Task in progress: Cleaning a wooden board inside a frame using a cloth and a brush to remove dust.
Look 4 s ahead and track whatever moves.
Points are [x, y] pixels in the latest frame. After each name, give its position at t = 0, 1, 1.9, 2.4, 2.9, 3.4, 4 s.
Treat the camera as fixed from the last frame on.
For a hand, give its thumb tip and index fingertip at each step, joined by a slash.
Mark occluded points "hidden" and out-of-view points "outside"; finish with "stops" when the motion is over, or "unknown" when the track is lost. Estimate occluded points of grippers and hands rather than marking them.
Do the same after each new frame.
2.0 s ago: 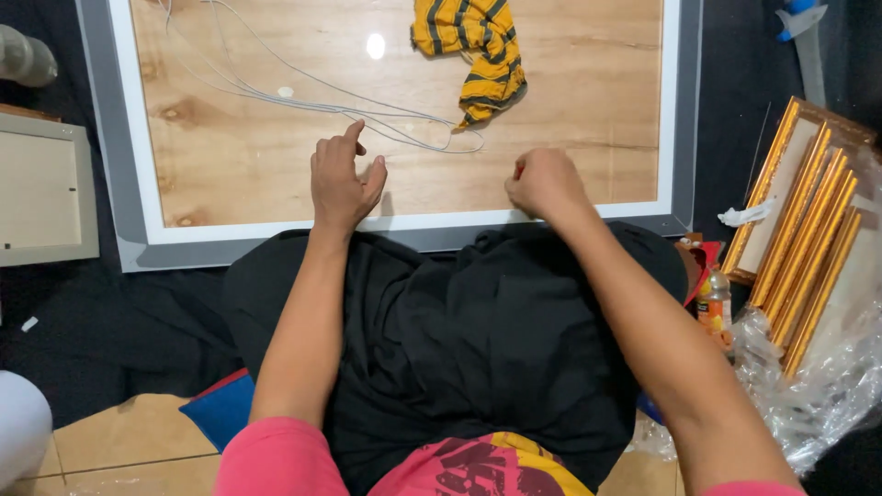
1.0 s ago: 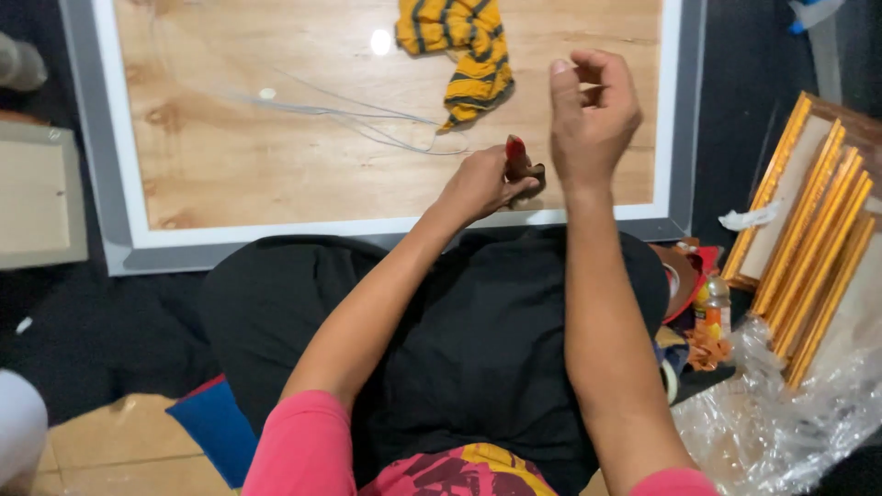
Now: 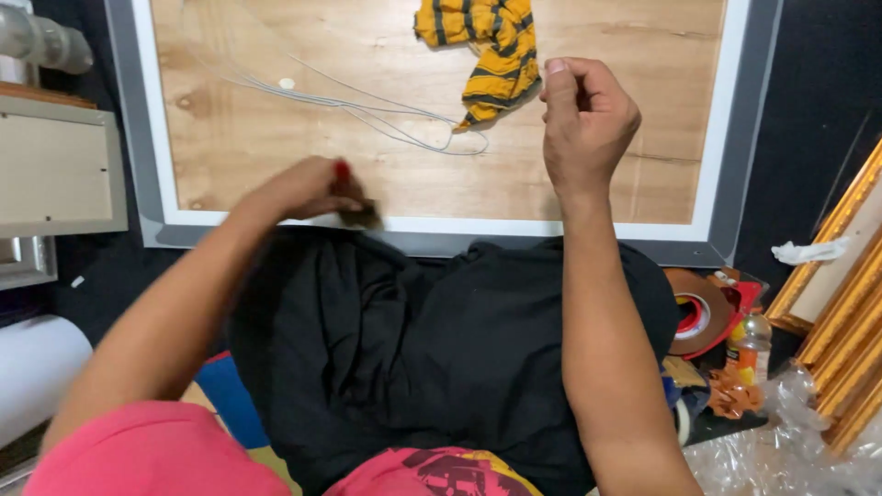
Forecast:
paintbrush with red-tipped handle: [351, 197] [111, 167] [343, 163] [400, 144] [136, 182] [110, 184] outside
left hand: [349, 209]/[346, 197] [121, 169]/[120, 181] [338, 165]/[338, 153] [316, 180]/[291, 143] [194, 213]/[99, 193] [184, 218]/[77, 199] [61, 80]/[29, 82]
right hand: [563, 66]/[553, 69] [460, 112]/[460, 110] [388, 194]/[386, 148] [403, 151]/[395, 133] [150, 193]/[135, 175] [109, 175]/[102, 168] outside

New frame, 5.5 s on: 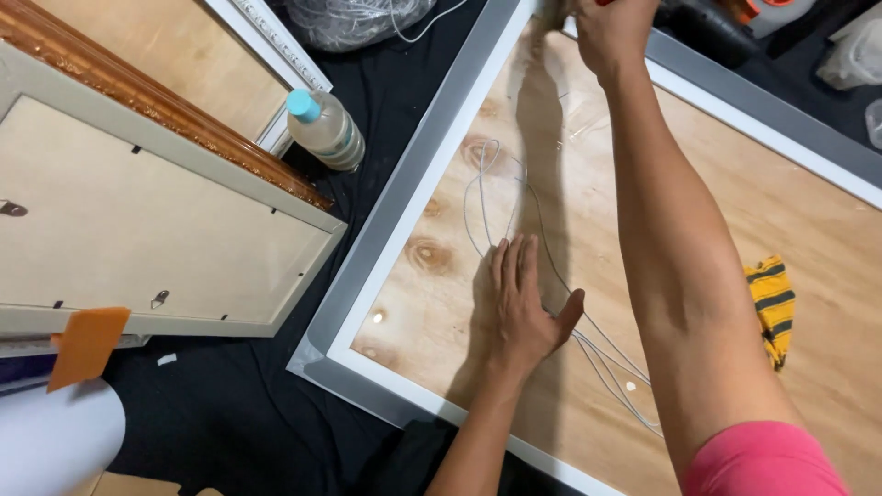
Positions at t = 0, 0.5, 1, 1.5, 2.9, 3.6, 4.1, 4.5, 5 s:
paintbrush with red-tipped handle: [565, 8] outside outside [759, 135] outside outside outside outside outside
left hand: [583, 292]/[532, 238] [598, 321]/[552, 259] [600, 306]/[555, 245] [592, 320]/[555, 261] [660, 371]/[665, 302] [786, 413]/[776, 318] [791, 435]/[782, 342] [720, 473]/[726, 396] [641, 383]/[641, 348]
right hand: outside outside outside [772, 126]/[777, 124] outside outside outside outside outside

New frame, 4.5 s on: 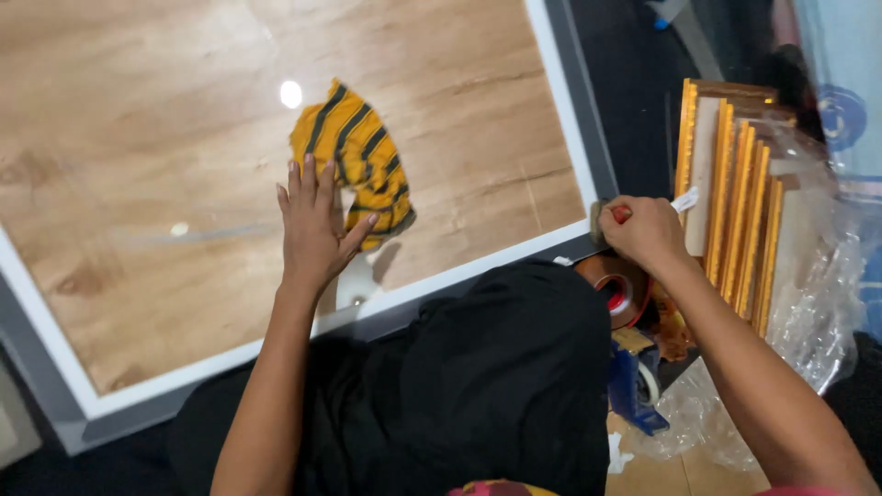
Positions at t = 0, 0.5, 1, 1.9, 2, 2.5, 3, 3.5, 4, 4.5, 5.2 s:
paintbrush with red-tipped handle: [608, 218] [388, 306] [222, 373] outside outside outside outside outside [493, 47] [516, 222] [305, 226]
left hand: [378, 217]/[329, 159] [168, 231]/[106, 211] [74, 284]/[17, 274] outside outside outside outside [88, 227]/[28, 203] [120, 224]/[74, 203] [107, 230]/[42, 208] [117, 246]/[55, 217]
right hand: [605, 220]/[604, 218] [396, 306]/[402, 303] [257, 341]/[275, 332] outside outside outside outside outside [518, 55]/[518, 51] [531, 220]/[539, 222] [363, 194]/[370, 190]

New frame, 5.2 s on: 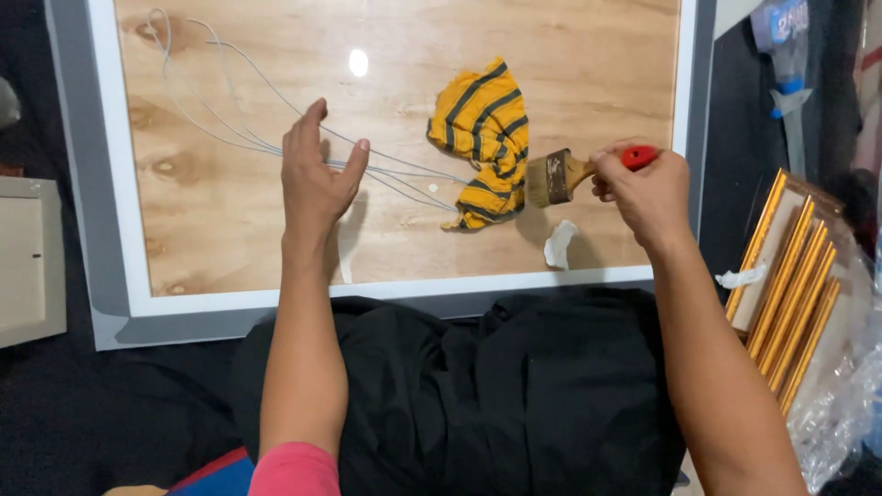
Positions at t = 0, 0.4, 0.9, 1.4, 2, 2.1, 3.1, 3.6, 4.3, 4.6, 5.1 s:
paintbrush with red-tipped handle: [586, 169] [583, 80] [580, 76] [756, 201] [727, 212] [727, 212] hidden hidden hidden hidden hidden
yellow and black striped cloth: [484, 142] [484, 142] [484, 142] [484, 142] [484, 142] [484, 142] [484, 142] [462, 124] [461, 131] stops
crumpled white tissue: [560, 244] [560, 244] [560, 244] [560, 244] [547, 233] [542, 235] [378, 170] [360, 156] [336, 151] [336, 151] [329, 144]
left hand: [370, 145]/[326, 102] [380, 157]/[340, 111] [384, 159]/[349, 117] [383, 155]/[351, 112] [362, 146]/[325, 104] [367, 149]/[330, 106] [377, 170]/[376, 180] [359, 168]/[360, 165] [324, 159]/[327, 166] [323, 159]/[327, 166] [316, 157]/[314, 148]
right hand: [600, 159]/[601, 158] [629, 134]/[626, 127] [618, 122]/[614, 125] [748, 242]/[741, 234] [552, 227]/[569, 234] [550, 233]/[557, 225] [446, 165]/[450, 140] [425, 182]/[430, 138] stops

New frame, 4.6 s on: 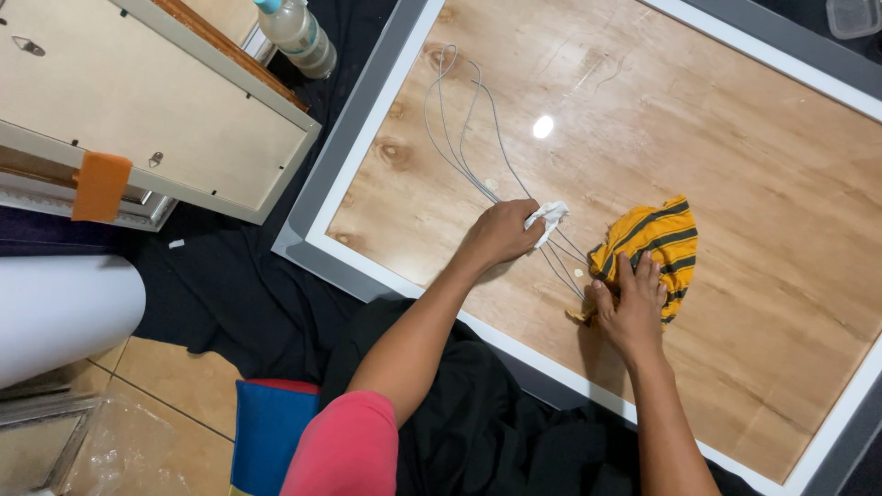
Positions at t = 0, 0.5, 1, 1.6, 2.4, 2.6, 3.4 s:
yellow and black striped cloth: [648, 256] [646, 256] [644, 256] [612, 265] [398, 206] [418, 217] [506, 258]
crumpled white tissue: [549, 220] [543, 213] [462, 153] [296, 162] stops
left hand: [539, 221]/[533, 227] [533, 217]/[531, 210] [460, 168]/[455, 153] [358, 222]/[308, 194] [347, 261]/[298, 225] [342, 264]/[295, 230] [360, 266]/[324, 226]
right hand: [596, 278]/[623, 252] [595, 280]/[623, 252] [595, 284]/[622, 253] [582, 293]/[605, 260] [338, 237]/[333, 203] [359, 255]/[356, 212] [473, 284]/[488, 245]

